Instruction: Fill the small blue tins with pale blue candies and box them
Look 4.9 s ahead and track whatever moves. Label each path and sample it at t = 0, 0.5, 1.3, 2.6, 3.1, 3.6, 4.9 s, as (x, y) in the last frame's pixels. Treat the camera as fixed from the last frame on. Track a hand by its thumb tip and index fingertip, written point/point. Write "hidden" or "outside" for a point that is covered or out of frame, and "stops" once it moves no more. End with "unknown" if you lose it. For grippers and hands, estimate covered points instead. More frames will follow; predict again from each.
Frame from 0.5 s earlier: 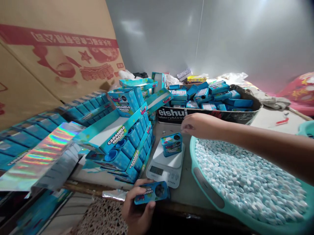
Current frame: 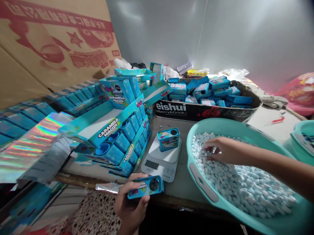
right hand: (210, 158)/(204, 156) (194, 132)/(190, 130) (170, 133)/(167, 129) (201, 154)/(199, 144) unknown

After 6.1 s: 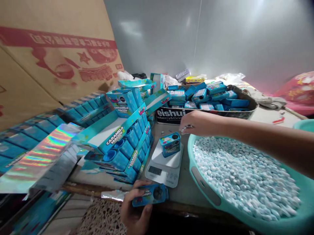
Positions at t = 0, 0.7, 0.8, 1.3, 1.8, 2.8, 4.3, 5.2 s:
small blue candy tin: (150, 195) (150, 193) (150, 193) (149, 193) (153, 196) (150, 195) (151, 201) (179, 145)
small blue candy tin: (170, 144) (170, 144) (170, 144) (170, 144) (170, 144) (170, 144) (170, 144) (183, 156)
left hand: (147, 203)/(143, 194) (149, 202)/(144, 193) (149, 202)/(144, 193) (149, 200)/(144, 193) (148, 203)/(144, 193) (149, 203)/(145, 194) (149, 210)/(143, 195) (170, 140)/(167, 125)
right hand: (183, 132)/(182, 135) (173, 136)/(170, 133) (174, 135)/(172, 133) (186, 141)/(186, 141) (186, 137)/(171, 139) unknown

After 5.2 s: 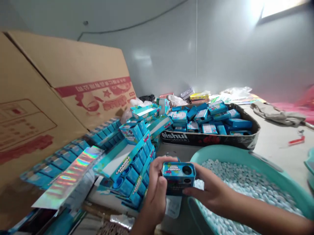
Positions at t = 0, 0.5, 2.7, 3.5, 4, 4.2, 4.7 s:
small blue candy tin: (179, 171) (164, 164) (167, 163) stops
small blue candy tin: (179, 187) (201, 147) (125, 140) stops
left hand: (163, 175)/(163, 158) (178, 172)/(167, 161) unknown
right hand: (184, 190)/(178, 172) (202, 153)/(201, 142) (180, 168)/(176, 169) (180, 173)/(175, 167) unknown

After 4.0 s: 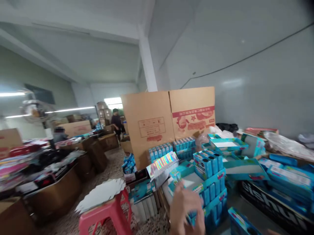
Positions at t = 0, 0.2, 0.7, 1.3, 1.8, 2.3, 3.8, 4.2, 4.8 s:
small blue candy tin: (244, 224) (244, 224) (244, 224) (244, 224) (245, 220) outside (247, 229) (261, 227) (261, 227)
left hand: (205, 206)/(205, 190) outside/(208, 221) outside outside outside/(231, 191) outside outside/(220, 198) outside/(251, 222) outside

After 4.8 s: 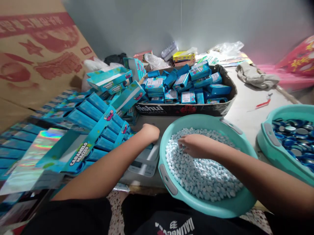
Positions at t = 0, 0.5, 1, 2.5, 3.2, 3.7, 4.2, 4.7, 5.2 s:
left hand: (158, 142)/(159, 137) (158, 125)/(162, 121) (119, 137)/(123, 130) (191, 177)/(190, 170) (191, 176)/(189, 179) (150, 146)/(155, 146) (139, 136)/(140, 133) (196, 179)/(193, 173) (192, 177)/(194, 170)

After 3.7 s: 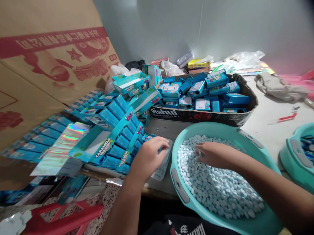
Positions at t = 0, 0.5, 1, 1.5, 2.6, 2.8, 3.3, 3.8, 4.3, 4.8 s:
left hand: (165, 148)/(170, 150) (154, 138)/(156, 135) (210, 190)/(207, 183) (205, 187)/(207, 180) (184, 158)/(188, 157) (154, 139)/(156, 139) (193, 186)/(192, 183) (200, 191)/(202, 193) (160, 146)/(163, 143) (195, 172)/(197, 165)
right hand: (200, 158)/(200, 158) (200, 159)/(198, 158) (199, 158)/(200, 159) (200, 160)/(199, 158) (204, 165)/(204, 163) stops

